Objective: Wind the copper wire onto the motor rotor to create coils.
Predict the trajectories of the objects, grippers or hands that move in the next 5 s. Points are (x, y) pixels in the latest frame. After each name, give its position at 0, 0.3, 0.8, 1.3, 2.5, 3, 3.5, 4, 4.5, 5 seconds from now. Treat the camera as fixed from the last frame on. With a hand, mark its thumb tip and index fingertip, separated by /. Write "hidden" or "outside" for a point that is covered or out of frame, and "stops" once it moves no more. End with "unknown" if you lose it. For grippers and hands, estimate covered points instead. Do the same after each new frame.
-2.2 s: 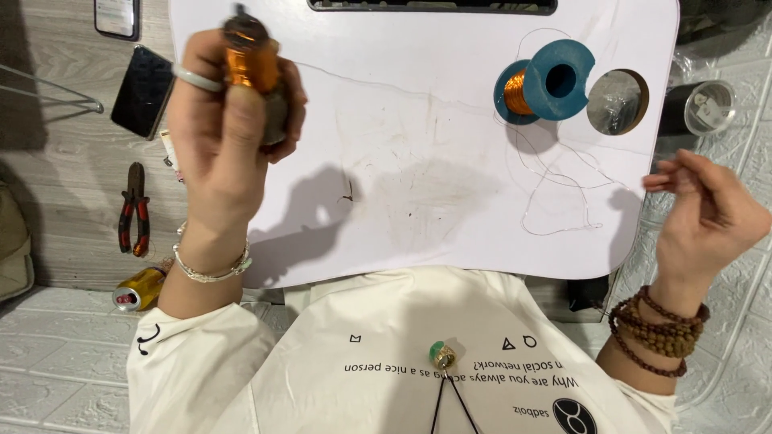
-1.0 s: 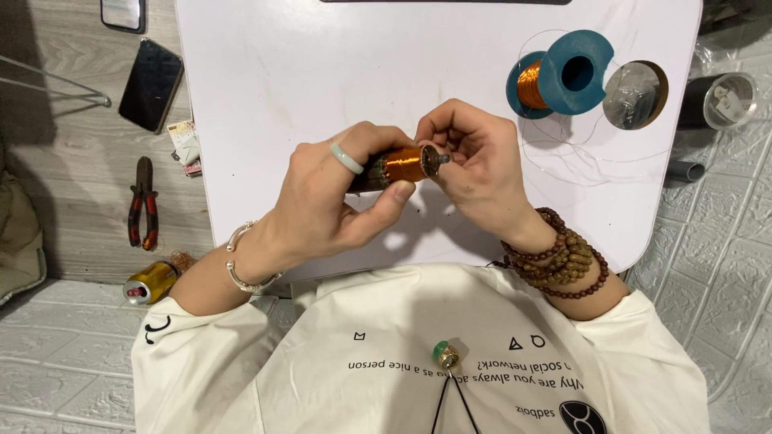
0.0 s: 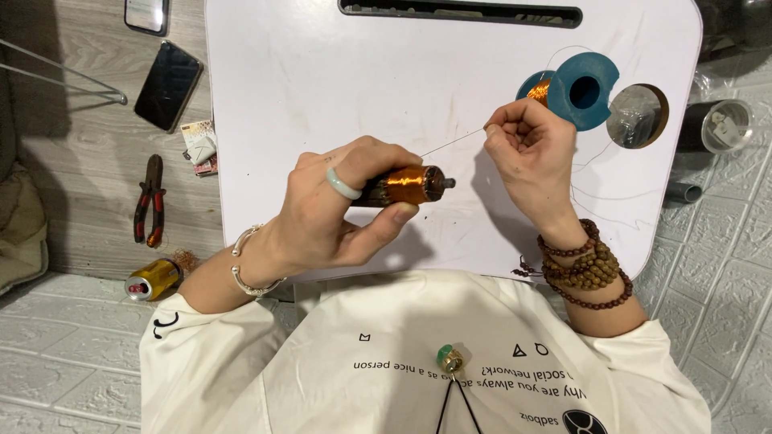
copper-wound motor rotor: (397, 187) (372, 191) (310, 178) (431, 197) (426, 196) (422, 198) (409, 166) (410, 163) (429, 184) (437, 196)
thin copper wire strand: (456, 141) (448, 142) (433, 146) (452, 117) (483, 233) (517, 177) (535, 191) (526, 190) (487, 182) (453, 174)
left hand: (408, 200)/(412, 165) (379, 211)/(384, 166) (324, 199)/(328, 146) (441, 211)/(435, 173) (426, 215)/(434, 175) (426, 216)/(427, 177) (417, 182)/(414, 146) (420, 179)/(409, 142) (438, 198)/(426, 157) (439, 207)/(440, 163)
right hand: (491, 127)/(489, 130) (503, 126)/(501, 130) (532, 141)/(532, 141) (515, 208)/(510, 160) (531, 253)/(516, 240) (584, 165)/(582, 167) (642, 188)/(638, 194) (576, 211)/(612, 123) (468, 182)/(464, 173) (454, 154)/(453, 159)

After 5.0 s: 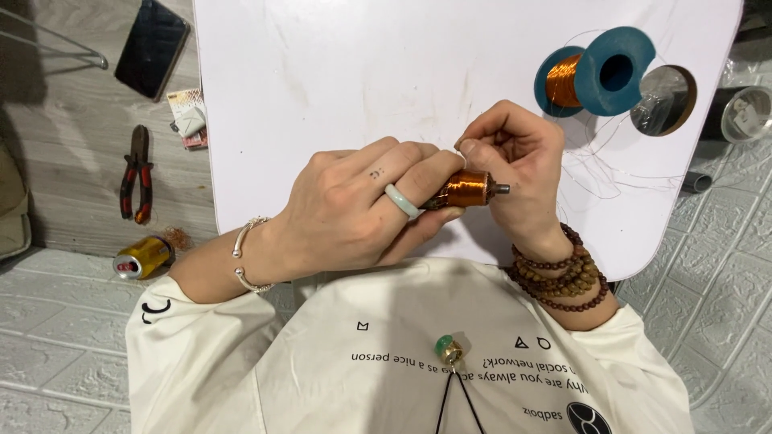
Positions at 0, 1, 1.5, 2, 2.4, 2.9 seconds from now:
copper-wound motor rotor: (451, 190) (412, 224) (427, 194) (449, 203) (457, 206) (442, 206)
thin copper wire strand: (463, 162) (471, 139) (504, 146) (569, 161) stops
left hand: (453, 204)/(456, 154) (425, 244)/(432, 198) (436, 209)/(426, 163) (440, 203)/(437, 175) (436, 196)/(448, 173) (443, 225)/(443, 175)
right hand: (467, 141)/(466, 146) (499, 117)/(499, 129) (496, 201)/(498, 134) (442, 216)/(445, 186) (440, 220)/(446, 189) (442, 206)/(436, 169)

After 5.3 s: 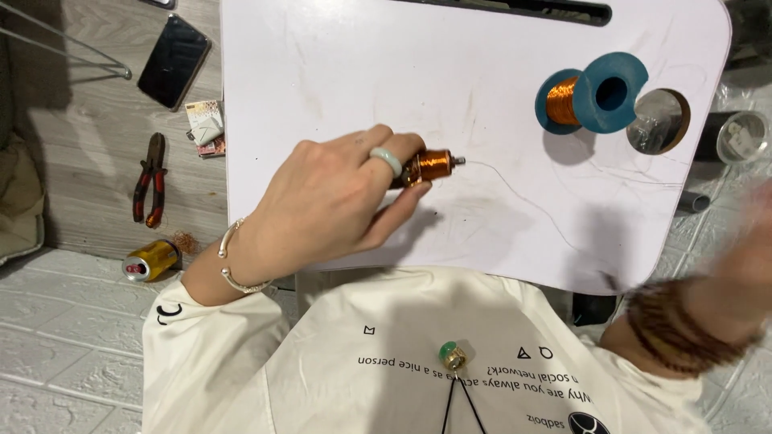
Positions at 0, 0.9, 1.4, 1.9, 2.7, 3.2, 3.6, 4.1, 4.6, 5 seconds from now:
copper-wound motor rotor: (417, 168) (410, 162) (408, 161) (421, 168) (434, 191) (433, 189) (423, 169) (412, 143) (412, 139) (413, 136)
thin copper wire strand: (538, 207) (591, 173) (591, 173) (525, 183) (431, 155) (427, 146) (432, 145) (427, 161) stops
left hand: (424, 186)/(407, 152) (413, 180)/(395, 146) (412, 176)/(394, 143) (425, 187)/(401, 156) (439, 211)/(417, 165) (430, 204)/(414, 163) (412, 193)/(419, 142) (411, 162)/(412, 127) (412, 157)/(413, 133) (410, 150)/(415, 129)

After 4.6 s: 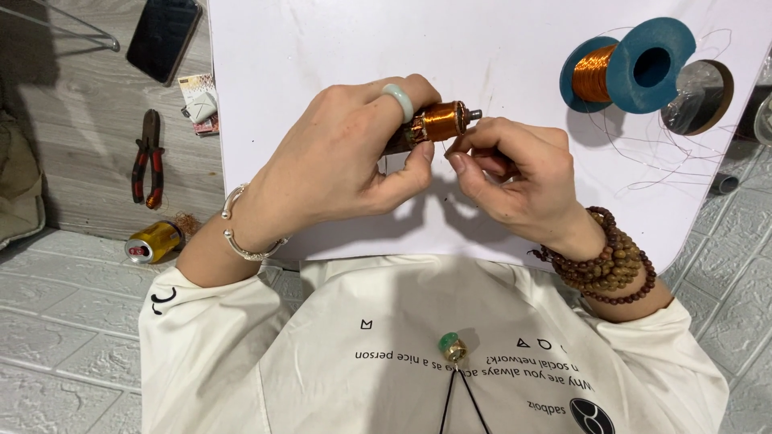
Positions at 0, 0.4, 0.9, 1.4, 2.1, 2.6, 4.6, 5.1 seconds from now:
copper-wound motor rotor: (425, 125) (425, 122) (417, 116) (425, 109) (445, 157) (459, 173) (464, 204) (448, 153)
thin copper wire strand: (444, 147) (440, 146) (432, 144) (439, 135) (448, 144) (460, 144) hidden (475, 98)
left hand: (424, 147)/(425, 118) (422, 138)/(428, 114) (414, 136)/(422, 121) (424, 135)/(438, 95) (444, 174)/(424, 140) (451, 181)/(436, 154) (463, 227)/(453, 181) (448, 178)/(452, 123)
right hand: (453, 156)/(461, 157) (451, 158)/(452, 158) (446, 156)/(445, 151) (449, 152)/(448, 147) (464, 128)/(471, 134) (464, 126)/(472, 134) unknown

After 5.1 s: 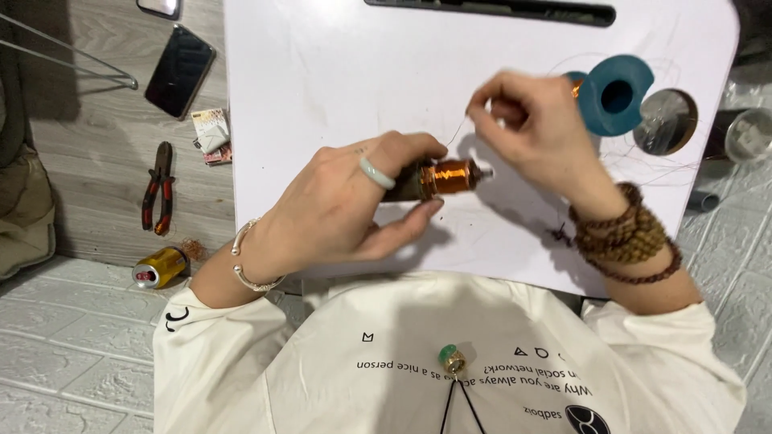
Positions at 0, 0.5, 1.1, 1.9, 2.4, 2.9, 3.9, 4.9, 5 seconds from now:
copper-wound motor rotor: (433, 180) (427, 140) (424, 150) (433, 171) (421, 147) (435, 188) (427, 155) (435, 163) (429, 148)
thin copper wire strand: (458, 131) (618, 172) (534, 169) (434, 165) (435, 186) (426, 162) hidden hidden (435, 167)
left hand: (434, 202)/(435, 154) (428, 162)/(424, 117) (429, 181)/(423, 125) (430, 191)/(412, 160) (421, 176)/(418, 133) (431, 207)/(405, 181) (419, 182)/(425, 135) (431, 185)/(427, 135) (427, 170)/(418, 127)
right hand: (471, 109)/(474, 117) (465, 146)/(463, 91) (462, 152)/(461, 157) (441, 153)/(447, 156) (441, 206)/(450, 202) (434, 140)/(432, 139) (447, 172)/(451, 177) (444, 150)/(444, 155) (444, 167)/(439, 169)

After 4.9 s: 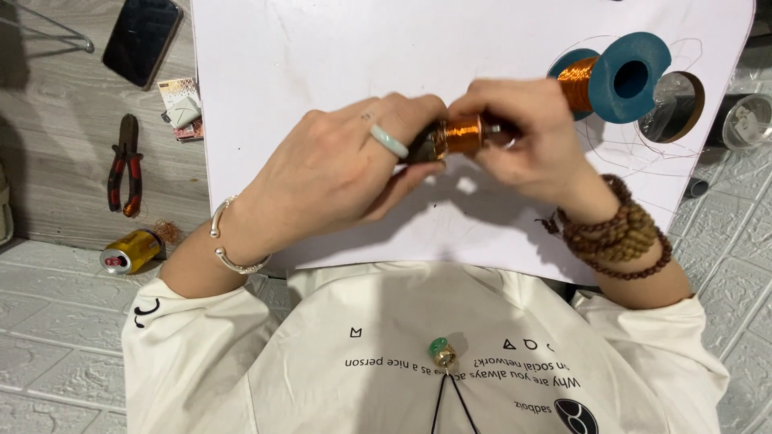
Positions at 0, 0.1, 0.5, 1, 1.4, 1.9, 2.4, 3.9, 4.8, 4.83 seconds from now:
copper-wound motor rotor: (444, 137) (437, 120) (442, 143) (440, 131) (443, 144) (442, 161) (440, 164) (455, 156) (465, 197) (464, 198)
thin copper wire strand: hidden (441, 142) hidden hidden hidden (446, 132) (442, 137) hidden (530, 128) (525, 126)
left hand: (438, 162)/(436, 105) (434, 146)/(426, 95) (440, 155)/(429, 121) (437, 152)/(432, 102) (439, 155)/(430, 118) (435, 174)/(419, 134) (434, 176)/(416, 138) (467, 169)/(436, 127) (469, 218)/(449, 167) (469, 218)/(450, 168)
right hand: (451, 123)/(450, 129) (450, 142)/(445, 145) (463, 132)/(470, 137) (457, 142)/(449, 143) (463, 141)/(468, 139) (456, 103)/(460, 117) (447, 114)/(454, 125) (491, 162)/(483, 169) (606, 45)/(594, 52) (600, 42)/(586, 48)

